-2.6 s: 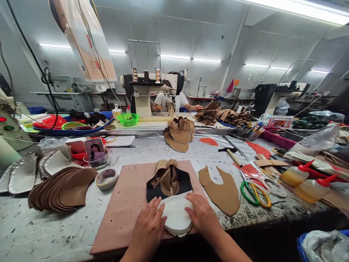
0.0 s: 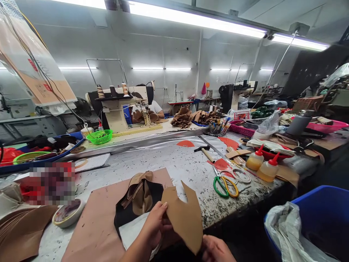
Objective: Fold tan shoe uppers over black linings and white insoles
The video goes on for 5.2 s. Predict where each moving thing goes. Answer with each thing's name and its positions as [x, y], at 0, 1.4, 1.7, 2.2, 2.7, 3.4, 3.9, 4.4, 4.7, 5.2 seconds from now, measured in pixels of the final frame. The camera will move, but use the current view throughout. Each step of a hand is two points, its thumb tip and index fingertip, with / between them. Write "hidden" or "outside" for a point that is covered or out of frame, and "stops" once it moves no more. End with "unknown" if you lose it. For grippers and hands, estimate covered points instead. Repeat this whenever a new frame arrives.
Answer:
tan U-notched shoe upper piece: [185, 217] [140, 231] [141, 229] [136, 225] [139, 223] [140, 222] [140, 221] [141, 217] [140, 215] [140, 214]
left hand: [170, 200]/[169, 206] [131, 236]/[130, 222] [131, 234]/[131, 222] [160, 254]/[158, 219] outside/[166, 240] [163, 224]/[164, 212] [162, 214]/[160, 197] [163, 214]/[161, 198] [163, 215]/[159, 202] [163, 208]/[161, 197]

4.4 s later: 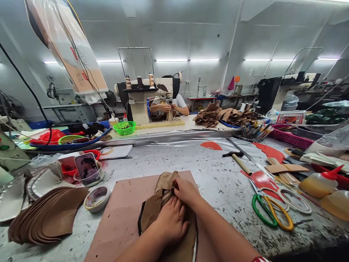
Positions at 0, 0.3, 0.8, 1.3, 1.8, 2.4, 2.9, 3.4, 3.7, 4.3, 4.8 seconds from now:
tan U-notched shoe upper piece: [168, 222] [167, 219] [167, 219] [160, 243] [165, 249] [164, 245] [162, 238] [167, 235] [167, 231] [168, 221] [165, 223]
left hand: [191, 224]/[186, 202] [190, 224]/[185, 206] [190, 215]/[187, 201] [167, 261]/[172, 242] outside/[170, 243] [153, 246]/[151, 226] [149, 229]/[152, 218] [147, 228]/[153, 209] [149, 225]/[154, 205] [145, 227]/[155, 210] [148, 215]/[156, 202]
right hand: [177, 190]/[173, 185] [179, 186]/[173, 181] [177, 186]/[172, 179] [157, 213]/[150, 215] [147, 223]/[146, 219] [150, 210]/[148, 207] [148, 205]/[146, 203] [161, 195]/[159, 197] [163, 193]/[160, 193] [158, 200]/[153, 201] [159, 199]/[154, 198]

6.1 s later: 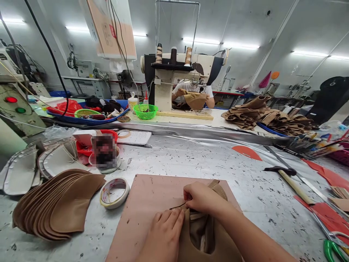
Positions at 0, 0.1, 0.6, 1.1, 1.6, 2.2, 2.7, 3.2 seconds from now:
left hand: [170, 235]/[184, 212] [172, 233]/[185, 212] [179, 225]/[192, 209] [178, 226]/[192, 218] [184, 221]/[191, 220] [178, 223]/[192, 215] [179, 207]/[183, 198] [182, 204]/[182, 208]
right hand: [190, 204]/[186, 203] [190, 203]/[186, 202] [199, 194]/[195, 196] [196, 191]/[193, 192] [196, 193]/[193, 192] [196, 195]/[193, 191] [202, 194]/[194, 195] [191, 204]/[186, 202]

